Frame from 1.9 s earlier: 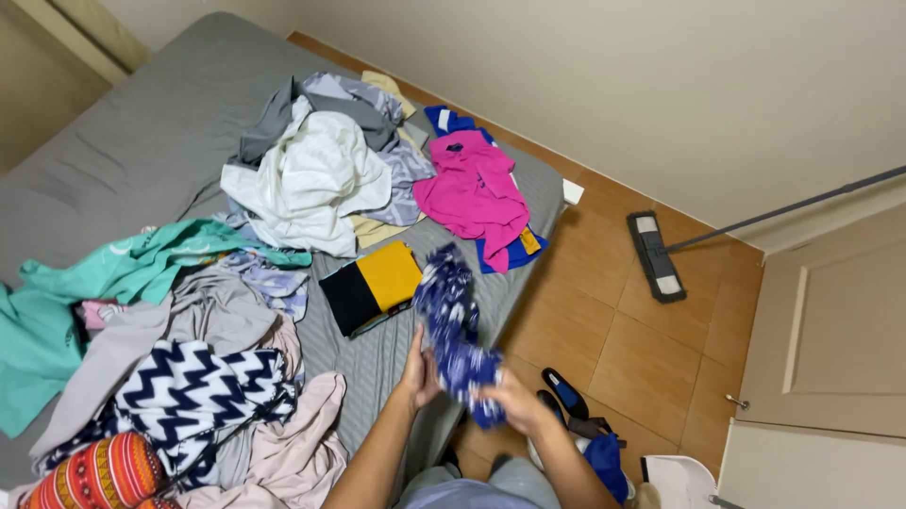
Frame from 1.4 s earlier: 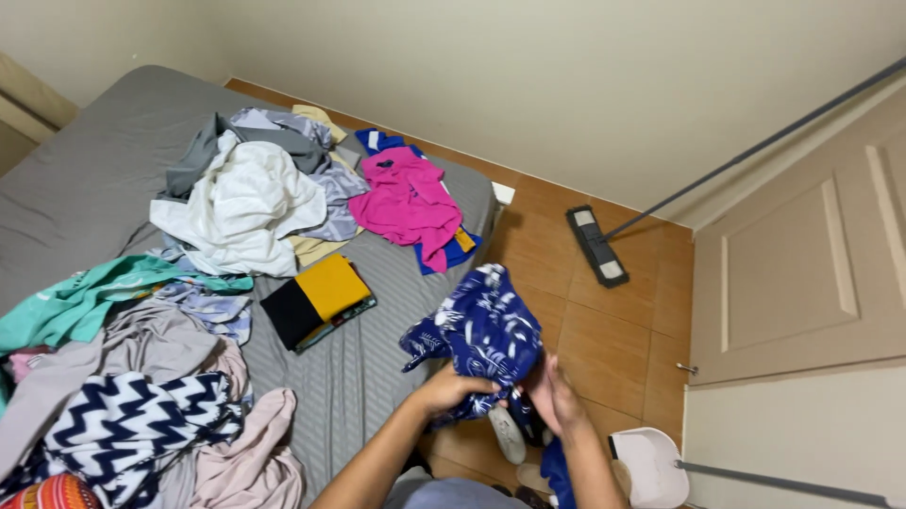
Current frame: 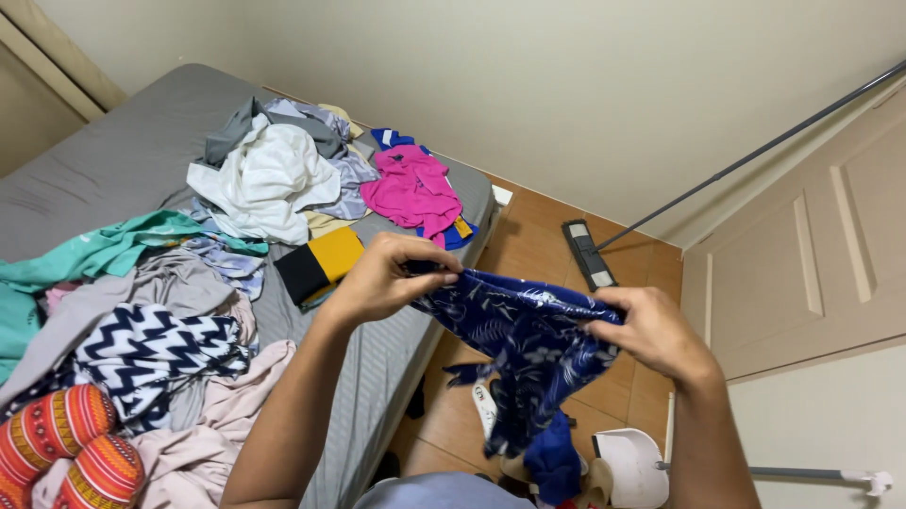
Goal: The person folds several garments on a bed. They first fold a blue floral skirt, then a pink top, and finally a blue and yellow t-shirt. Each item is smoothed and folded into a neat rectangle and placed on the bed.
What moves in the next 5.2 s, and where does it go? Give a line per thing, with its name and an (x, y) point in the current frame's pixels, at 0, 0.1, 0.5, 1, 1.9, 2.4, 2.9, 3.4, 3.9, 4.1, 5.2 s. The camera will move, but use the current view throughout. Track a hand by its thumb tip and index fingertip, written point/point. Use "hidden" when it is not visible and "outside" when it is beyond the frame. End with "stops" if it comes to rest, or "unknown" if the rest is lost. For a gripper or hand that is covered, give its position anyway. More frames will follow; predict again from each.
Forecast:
blue floral garment: (521, 346) (499, 346) (400, 326) (401, 319) (493, 308) (514, 292) (458, 293) (416, 329) (404, 342) (390, 351) (449, 315)
left hand: (450, 283)/(454, 272) (421, 276)/(424, 263) (349, 267)/(353, 261) (323, 249)/(332, 248) (405, 215)/(398, 182) (384, 199)/(386, 179) (331, 193)/(314, 185) (297, 228)/(308, 224) (344, 205)/(346, 196) (365, 211)/(357, 194) (477, 265)/(477, 251)
right hand: (590, 328)/(583, 315) (569, 323)/(566, 308) (505, 326)/(499, 307) (523, 317)/(552, 317) (684, 297)/(691, 296) (733, 278)/(760, 303) (672, 288)/(689, 309) (611, 356)/(612, 343) (538, 380)/(522, 367) (498, 409)/(489, 395) (488, 263)/(492, 257)

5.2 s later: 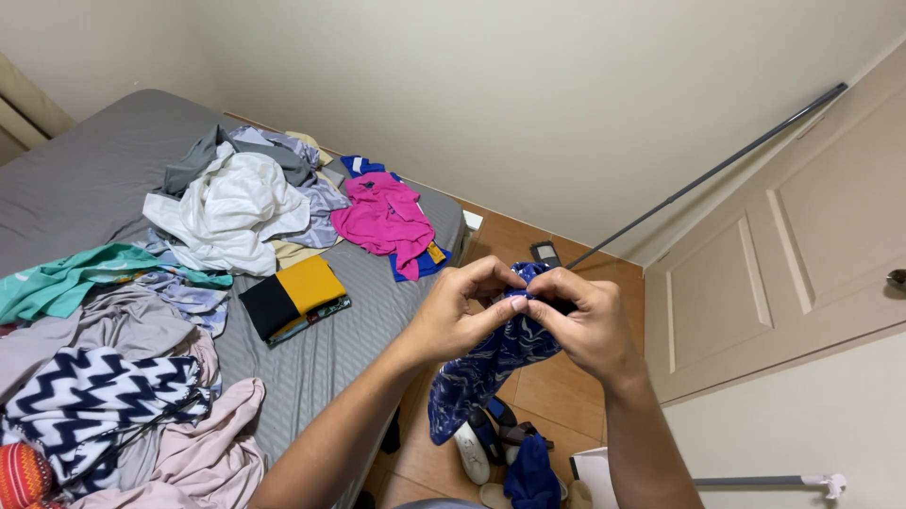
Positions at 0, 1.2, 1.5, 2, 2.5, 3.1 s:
blue floral garment: (493, 353) (402, 370) (422, 360) (467, 361) (571, 344) (611, 290)
left hand: (523, 304)/(520, 290) (395, 300)/(418, 281) (422, 297)/(436, 280) (484, 313)/(486, 267) (526, 348)/(531, 326) (505, 380)/(502, 368)
right hand: (528, 300)/(532, 294) (462, 368)/(473, 353) (493, 326)/(513, 323) (514, 305)/(527, 288) (605, 263)/(617, 247) (697, 180)/(726, 176)

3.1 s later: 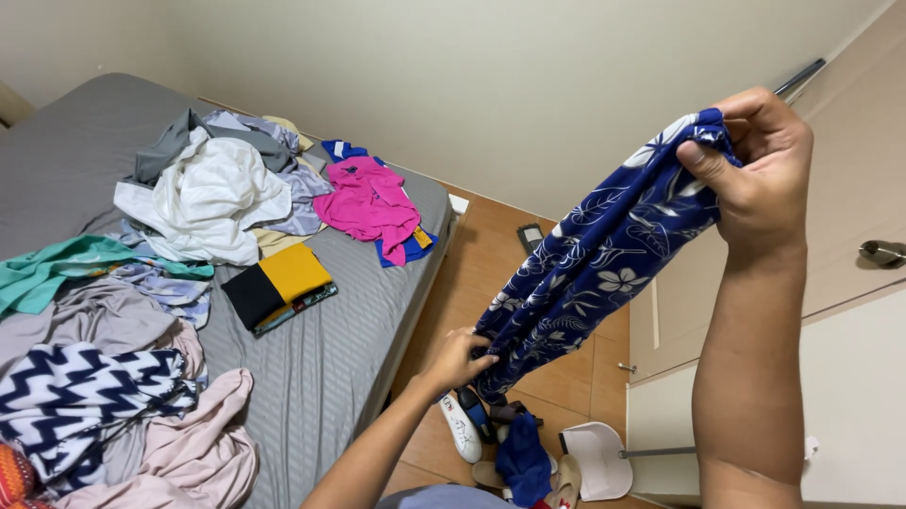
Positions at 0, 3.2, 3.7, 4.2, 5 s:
blue floral garment: (595, 262) (694, 208) (653, 231) (565, 245) (495, 278)
left hand: (492, 357)/(489, 345) (464, 327)/(462, 328) (388, 308)/(390, 308) (291, 321)/(290, 328) (263, 402)/(258, 406)

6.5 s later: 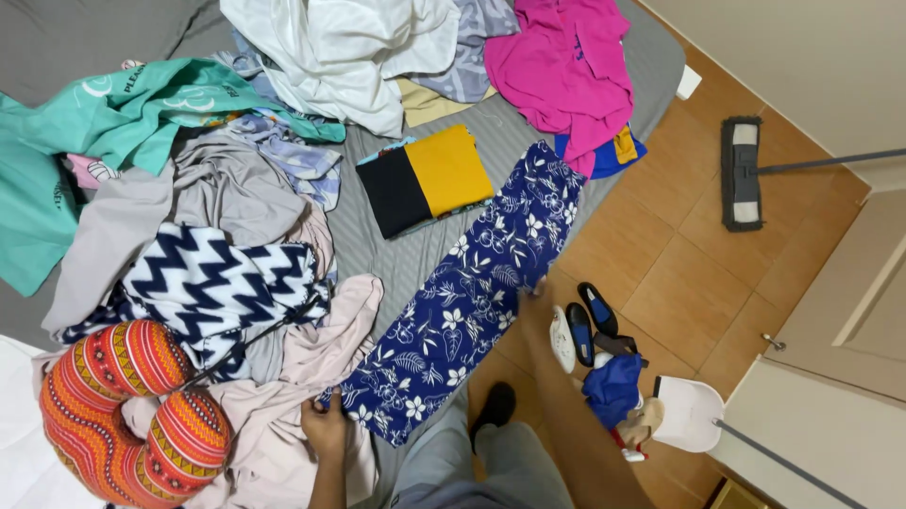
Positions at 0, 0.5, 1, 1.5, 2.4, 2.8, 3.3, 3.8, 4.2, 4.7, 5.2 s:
blue floral garment: (467, 294) (458, 278) (481, 273) (476, 301) (505, 304) (516, 258) (514, 255) (513, 255) (509, 261) (482, 320) (510, 288)
left hand: (335, 391)/(324, 399) (324, 382)/(317, 374) (345, 375)/(340, 376) (332, 417)/(330, 416) (375, 388)/(370, 376) (431, 293)/(421, 288) (432, 306)/(422, 296) (437, 303)/(426, 297) (417, 346)/(413, 342) (380, 406)/(374, 401) (429, 322)/(411, 306)
right hand: (519, 286)/(536, 274) (445, 401)/(452, 392) (413, 401)/(419, 395) (436, 440)/(445, 440) (478, 442)/(488, 435) (529, 353)/(520, 354) (503, 336)/(512, 334) (511, 343)/(517, 347) (486, 369)/(486, 364) (456, 447)/(467, 440) (514, 383)/(517, 380)

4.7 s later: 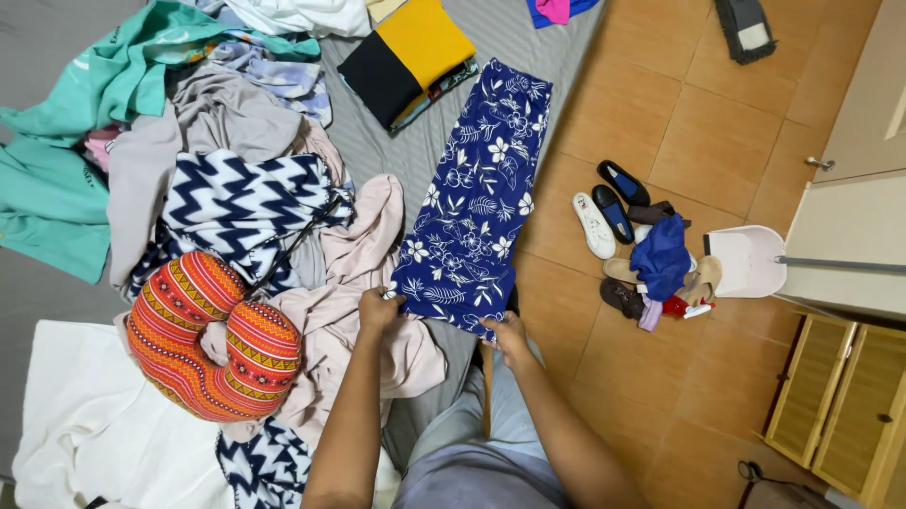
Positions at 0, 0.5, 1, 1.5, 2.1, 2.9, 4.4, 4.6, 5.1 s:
blue floral garment: (477, 201) (492, 155) (496, 143) (495, 153) (489, 152) (488, 156) (486, 176) (489, 173) (493, 192)
left hand: (403, 296)/(397, 295) (423, 200)/(404, 192) (441, 181)/(416, 172) (438, 203)/(432, 207) (446, 180)/(424, 166) (440, 198)/(423, 192) (439, 145)/(417, 144) (466, 163)/(431, 156) (465, 185)/(451, 169)
right hand: (480, 320)/(490, 315) (518, 244)/(521, 245) (525, 217)/(533, 217) (500, 229)/(503, 223) (507, 201)/(517, 179) (506, 217)/(515, 215) (555, 167)/(558, 168) (513, 177)/(525, 166) (515, 187)/(511, 184)

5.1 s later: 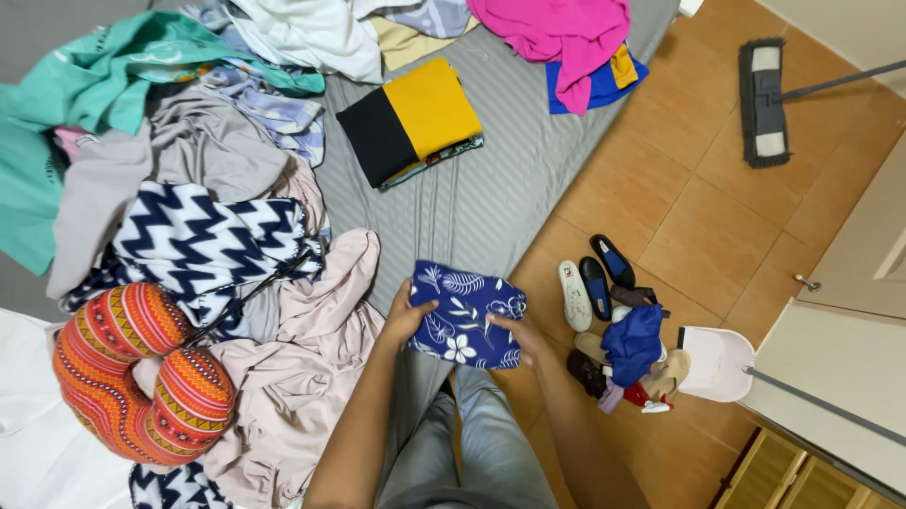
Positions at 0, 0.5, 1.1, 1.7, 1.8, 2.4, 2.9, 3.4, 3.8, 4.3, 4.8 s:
blue floral garment: (466, 315) outside outside outside outside (452, 317) (388, 108) (380, 96) (380, 124) (388, 152) (388, 152)
left hand: (437, 303)/(427, 279) (373, 447)/(381, 429) (430, 454)/(441, 435) (487, 406)/(487, 389) (479, 404)/(471, 377) (398, 274)/(369, 243) (351, 154)/(300, 155) (349, 170)/(341, 171) (354, 211)/(348, 215) (416, 238)/(400, 233) (466, 223)/(454, 215)
right hand: (488, 318)/(487, 307) (441, 463)/(445, 432) (537, 482)/(536, 455) (604, 415)/(602, 376) (591, 396)/(589, 360) (505, 260)/(508, 225) (481, 99)/(493, 61) (451, 108)/(440, 91) (463, 124)/(473, 97) (546, 215)/(568, 184) (591, 234)/(611, 214)

